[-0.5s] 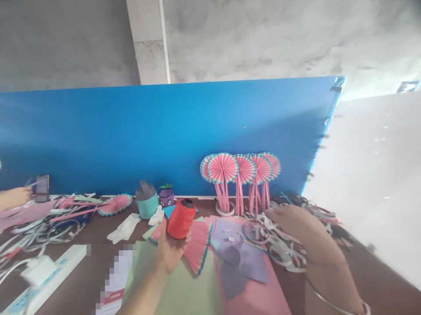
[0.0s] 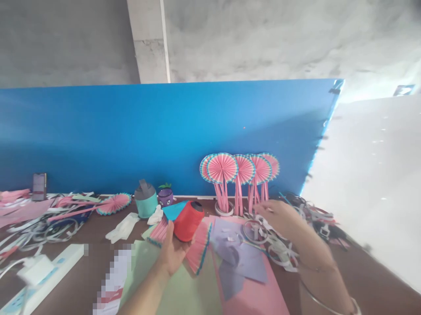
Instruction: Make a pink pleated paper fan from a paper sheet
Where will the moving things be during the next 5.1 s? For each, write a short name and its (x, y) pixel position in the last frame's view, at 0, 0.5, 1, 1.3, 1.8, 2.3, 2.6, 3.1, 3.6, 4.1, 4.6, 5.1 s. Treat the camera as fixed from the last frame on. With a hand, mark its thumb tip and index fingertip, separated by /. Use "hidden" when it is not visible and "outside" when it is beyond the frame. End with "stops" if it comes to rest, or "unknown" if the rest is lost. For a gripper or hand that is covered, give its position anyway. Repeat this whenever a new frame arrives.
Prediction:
red thread spool: (188, 221) (185, 223) (199, 225) (193, 231) (191, 221) (194, 222) (209, 247) (187, 227) (182, 221) (193, 223) (207, 246) (199, 224)
left hand: (173, 219)/(185, 220) (174, 221)/(185, 222) (199, 232)/(191, 222) (188, 228)/(193, 226) (183, 221)/(188, 223) (185, 222)/(188, 221) (196, 238)/(200, 231) (178, 220)/(189, 221) (175, 219)/(186, 220) (183, 222)/(185, 217) (200, 241)/(199, 228) (200, 237)/(187, 220)
right hand: (245, 208)/(248, 214) (216, 232)/(217, 241) (210, 231)/(214, 241) (218, 234)/(219, 242) (217, 249)/(216, 258) (216, 243)/(217, 253) (222, 228)/(223, 235) (220, 237)/(219, 246) (217, 249)/(217, 259) (212, 237)/(210, 248) (217, 221)/(214, 228) (205, 218)/(207, 214)

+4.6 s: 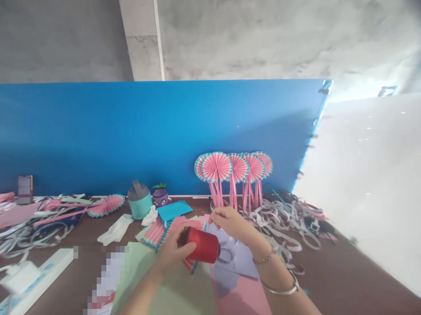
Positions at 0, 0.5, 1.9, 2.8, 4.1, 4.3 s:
red thread spool: (203, 246) (194, 223) (199, 206) stops
pink pleated paper fan with blue edge: (184, 229) (184, 229) (184, 229) (187, 243) (183, 227) (195, 223)
left hand: (195, 241)/(195, 228) (195, 237)/(182, 220) (205, 252)/(214, 251) (171, 261)/(190, 228) (179, 222)/(185, 222) (196, 221)/(199, 218)
right hand: (212, 220)/(209, 227) (200, 218)/(202, 214) (198, 195)/(200, 192) (237, 211)/(230, 199) (219, 231)/(217, 224) (216, 233)/(211, 226)

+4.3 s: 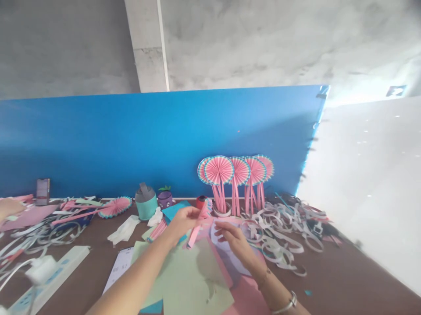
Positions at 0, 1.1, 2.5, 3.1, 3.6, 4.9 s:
pink pleated paper fan with blue edge: (199, 223) (202, 246) (211, 230) (219, 254) (230, 261) (218, 256)
left hand: (199, 222)/(202, 219) (202, 238)/(204, 243) (199, 242)/(210, 241) (206, 253)/(219, 239) (216, 253)/(218, 236) (205, 252)/(219, 249)
right hand: (218, 233)/(214, 227) (232, 225)/(224, 218) (219, 234)/(216, 241) (217, 235)/(218, 241) (224, 240)/(227, 246) (219, 230)/(219, 236)

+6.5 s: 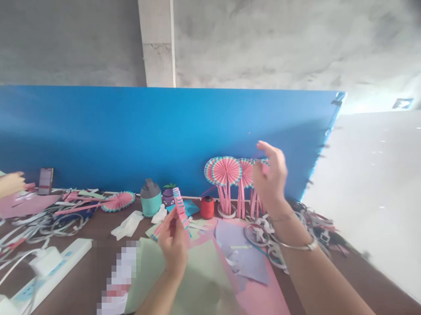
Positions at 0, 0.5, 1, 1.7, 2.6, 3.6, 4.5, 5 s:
pink pleated paper fan with blue edge: (180, 211) (204, 226) (197, 225) (218, 236) (209, 219) (234, 253) (218, 229) (231, 256)
left hand: (182, 218)/(177, 209) (207, 225)/(204, 222) (201, 222)/(194, 217) (207, 237)/(214, 228) (200, 226)/(192, 221) (218, 252)/(224, 252) (206, 236)/(210, 229) (219, 252)/(227, 253)
right hand: (259, 165)/(257, 146) (223, 228)/(211, 210) (220, 230)/(220, 237) (227, 231)/(227, 245) (223, 243)/(229, 252) (233, 230)/(233, 234) (227, 236)/(227, 247) (227, 227)/(224, 231)

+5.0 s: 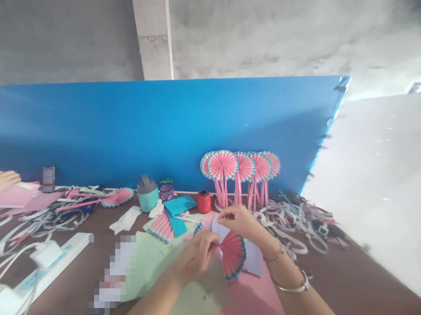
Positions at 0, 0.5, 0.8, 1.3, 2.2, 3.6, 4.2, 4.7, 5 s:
pink pleated paper fan with blue edge: (224, 249) (217, 230) (203, 217) (219, 241) (232, 256) (218, 239) (227, 252) (214, 224) (199, 212)
left hand: (211, 245)/(219, 245) (203, 231)/(199, 226) (193, 223)/(187, 215) (208, 237)/(215, 234) (215, 254)/(227, 251) (206, 236)/(213, 222) (212, 251)/(229, 240) (201, 228)/(189, 213) (188, 218)/(180, 204)
right hand: (221, 221)/(218, 225) (218, 232)/(223, 237) (212, 242)/(208, 248) (221, 224)/(218, 233) (221, 229)/(223, 232) (218, 222)/(214, 228) (230, 229)/(239, 231) (217, 225)/(223, 229) (212, 234)/(222, 242)

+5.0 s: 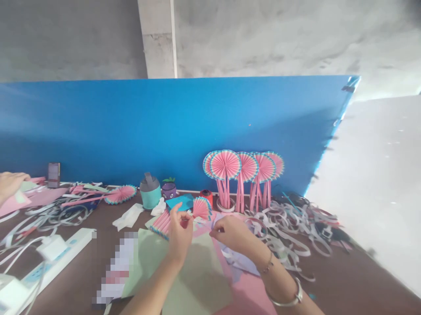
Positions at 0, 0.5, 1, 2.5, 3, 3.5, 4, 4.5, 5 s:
pink pleated paper fan with blue edge: (201, 211) (220, 241) (217, 224) (208, 222) (212, 235) (213, 236) (212, 246) (214, 242) (214, 240)
left hand: (190, 217)/(182, 203) (209, 238)/(219, 219) (204, 226)/(190, 206) (203, 221)/(199, 213) (207, 229)/(207, 223) (204, 229)/(205, 225) (206, 232)/(210, 228) (201, 230)/(207, 223) (207, 237)/(207, 234)
right hand: (214, 233)/(224, 241) (221, 217)/(219, 224) (222, 233)/(226, 237) (209, 230)/(212, 229) (218, 237)/(217, 238) (218, 236)/(213, 239) (211, 236)/(209, 238) (214, 235)/(214, 237) (216, 234)/(216, 235)

